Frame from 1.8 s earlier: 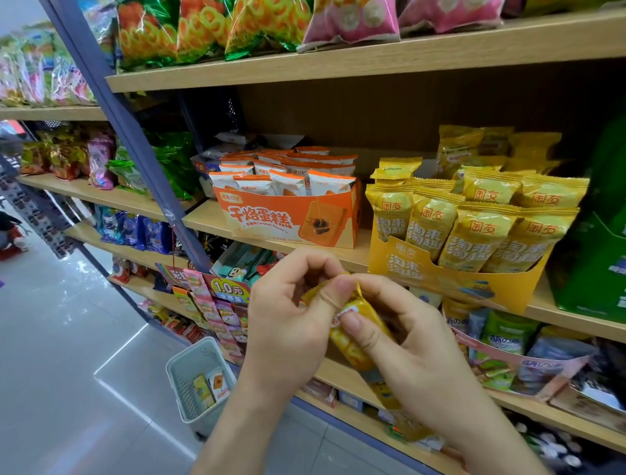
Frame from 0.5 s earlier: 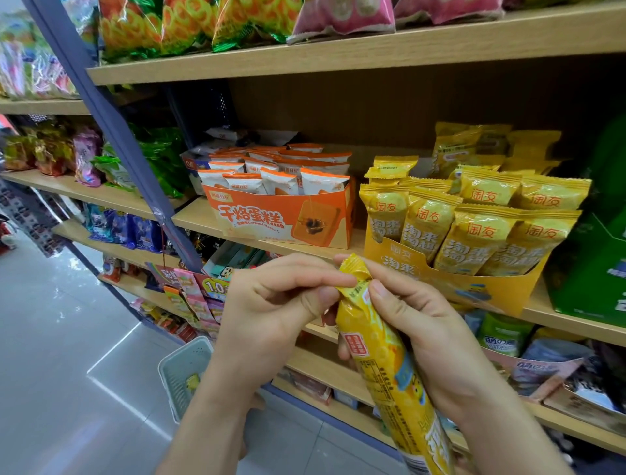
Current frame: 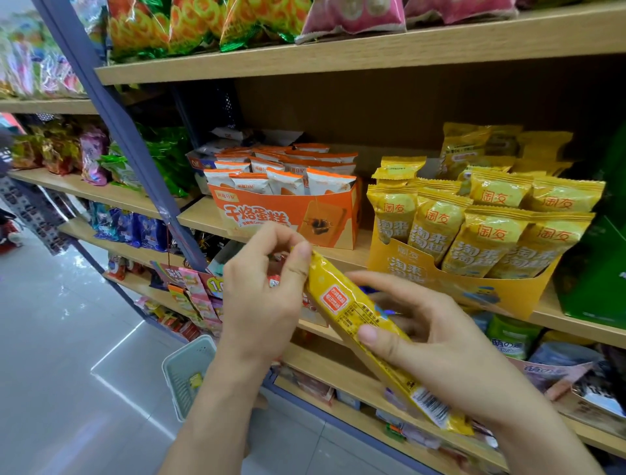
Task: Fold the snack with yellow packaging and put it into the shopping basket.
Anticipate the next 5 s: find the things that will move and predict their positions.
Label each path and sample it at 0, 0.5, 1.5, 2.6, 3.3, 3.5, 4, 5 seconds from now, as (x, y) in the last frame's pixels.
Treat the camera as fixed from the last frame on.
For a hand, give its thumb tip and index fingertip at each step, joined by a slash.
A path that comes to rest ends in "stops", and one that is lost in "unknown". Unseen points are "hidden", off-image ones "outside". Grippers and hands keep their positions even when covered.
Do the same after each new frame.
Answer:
yellow snack bar packet: (377, 338) (371, 342) (354, 316) (378, 301) (378, 291) (385, 291) (374, 283) outside
left hand: (312, 240)/(310, 255) (365, 291)/(339, 243) (368, 289)/(309, 209) (354, 305)/(359, 264) (376, 295)/(395, 264) (372, 293)/(392, 260) (406, 295)/(393, 238) (384, 159)/(418, 161)
right hand: (355, 334)/(342, 272) (354, 326)/(338, 278) (356, 332)/(346, 281) (410, 285)/(409, 252) (399, 279)/(420, 220) (407, 271)/(418, 220) (399, 278)/(405, 214) outside

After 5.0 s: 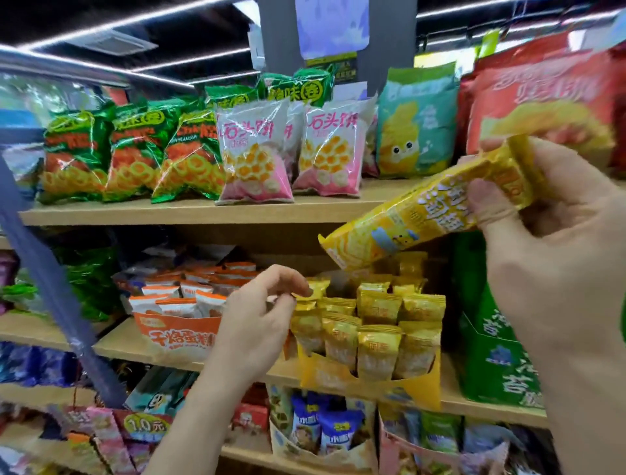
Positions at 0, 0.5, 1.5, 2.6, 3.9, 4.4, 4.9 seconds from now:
yellow snack bar packet: (428, 209) (382, 257) (336, 294) hidden hidden hidden hidden
yellow snack bar packet: hidden hidden (309, 292) (287, 274) (225, 403) (225, 424) outside
left hand: (289, 291)/(313, 293) (318, 303)/(330, 289) (311, 289)/(316, 269) (245, 241)/(255, 239) (165, 366)/(155, 325) (186, 389)/(175, 347) (132, 398)/(153, 392)
right hand: (471, 172)/(483, 142) (400, 225)/(389, 182) (330, 281)/(327, 280) (305, 335)/(315, 283) (249, 473)/(255, 389) outside/(251, 412) outside/(231, 460)

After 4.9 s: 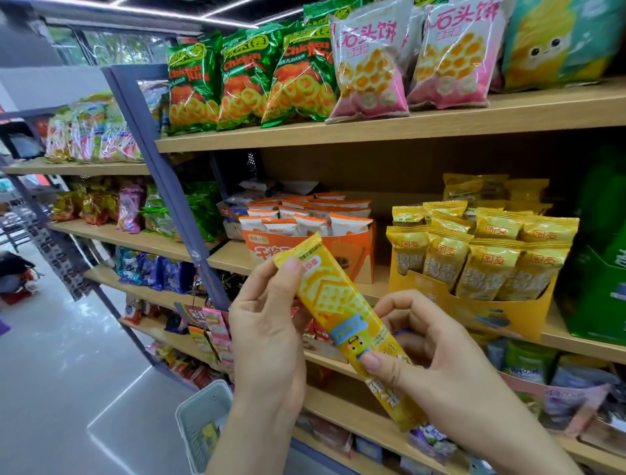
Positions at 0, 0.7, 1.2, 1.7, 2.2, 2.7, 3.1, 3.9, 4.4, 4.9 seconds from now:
yellow snack bar packet: (347, 328) (433, 387) (466, 393) (474, 395) (467, 396) (446, 392) (438, 373) (454, 374) (470, 383) (484, 414)
left hand: (295, 261)/(305, 261) (395, 318)/(399, 310) (448, 365)/(431, 333) (448, 358)/(457, 368) (423, 367)/(442, 361) (374, 360)/(392, 351) (371, 353)/(378, 331) (413, 377)/(416, 364) (457, 380)/(460, 325) (481, 367)/(462, 344)
right hand: (357, 364)/(369, 320) (423, 327)/(403, 316) (456, 384)/(446, 364) (469, 386)/(439, 368) (473, 399)/(440, 354) (491, 401)/(432, 353) (491, 386)/(448, 341) (501, 358)/(465, 320) (503, 356)/(474, 335) (487, 358)/(459, 339)

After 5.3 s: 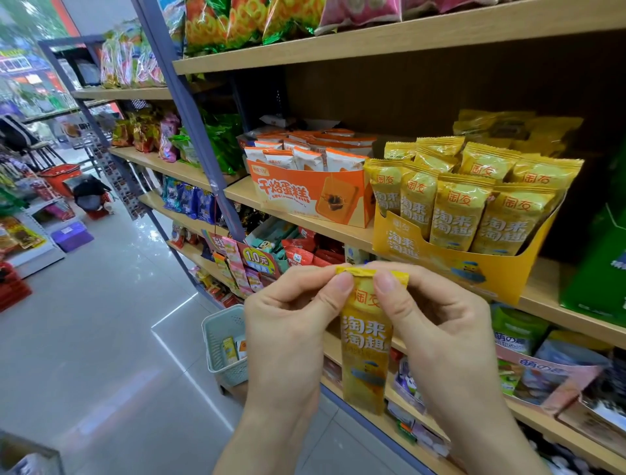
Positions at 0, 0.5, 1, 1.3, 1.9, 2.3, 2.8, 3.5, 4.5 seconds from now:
yellow snack bar packet: (367, 338) (354, 300) (378, 308) (413, 300) (365, 310) (363, 354) (360, 305) (383, 303) (345, 297)
left hand: (360, 288)/(360, 272) (307, 256)/(326, 246) (326, 287)/(329, 254) (349, 281)/(344, 260) (315, 296)/(336, 252) (306, 286)/(309, 279) (289, 286)/(306, 250) (360, 317)/(361, 267) (305, 266)/(264, 228)
right hand: (377, 281)/(361, 264) (319, 341)/(337, 261) (349, 314)/(352, 267) (371, 312)/(363, 263) (331, 340)/(342, 274) (336, 386)/(324, 279) (378, 356)/(360, 292) (388, 335)/(381, 274) (374, 362)/(369, 276)

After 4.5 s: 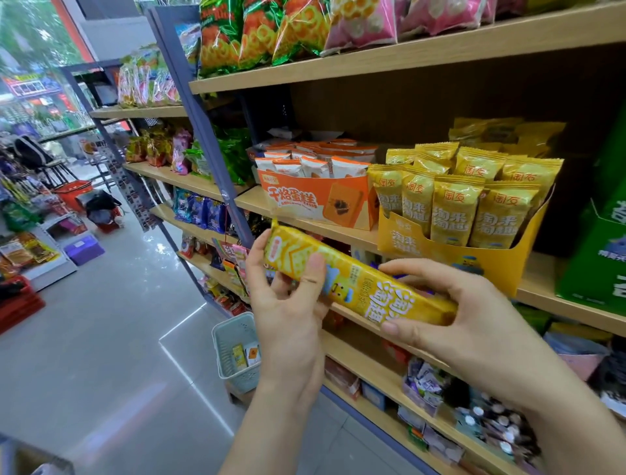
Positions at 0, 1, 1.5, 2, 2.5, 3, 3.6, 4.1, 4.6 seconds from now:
yellow snack bar packet: (354, 282) (385, 71) (377, 69) (388, 107) (391, 139) (383, 155) hidden hidden hidden
yellow snack bar packet: hidden hidden hidden hidden hidden (383, 127) (399, 143) (292, 80) (294, 129)
left hand: (318, 256)/(280, 226) (362, 168)/(363, 132) (383, 192)/(383, 166) (374, 139)/(379, 108) (390, 198)/(389, 123) (398, 196)/(404, 143) (392, 132)/(395, 131) (252, 79)/(243, 72) (229, 130)/(228, 121)
right hand: (380, 335)/(375, 263) outside (382, 33)/outside (396, 88)/(386, 52) (387, 129)/(385, 106) (372, 135)/(396, 149) (364, 180)/(404, 189) (349, 151)/(383, 133) (356, 141)/(361, 106)

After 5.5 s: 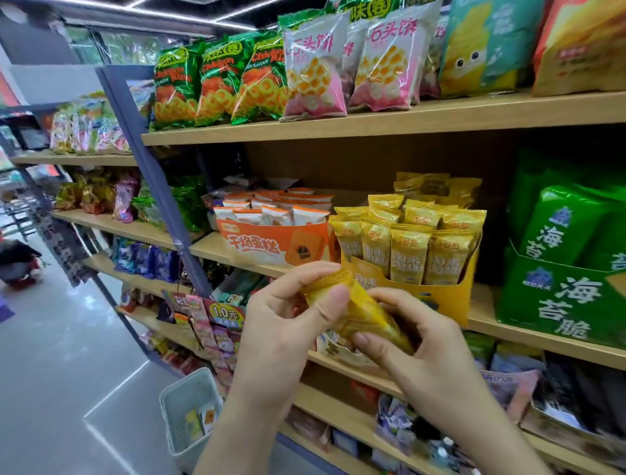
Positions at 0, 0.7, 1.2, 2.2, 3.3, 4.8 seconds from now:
yellow snack bar packet: (358, 311) (364, 326) (380, 325) (383, 313) (380, 295) (396, 320)
left hand: (347, 292)/(348, 269) (332, 283)/(336, 278) (355, 294)/(347, 274) (294, 265)/(300, 258) (328, 299)/(322, 257) (360, 306)/(372, 286)
right hand: (351, 341)/(351, 304) (364, 340)/(355, 310) (369, 341)/(364, 280) (401, 347)/(401, 288) (399, 322)/(412, 275) (380, 352)/(377, 282)

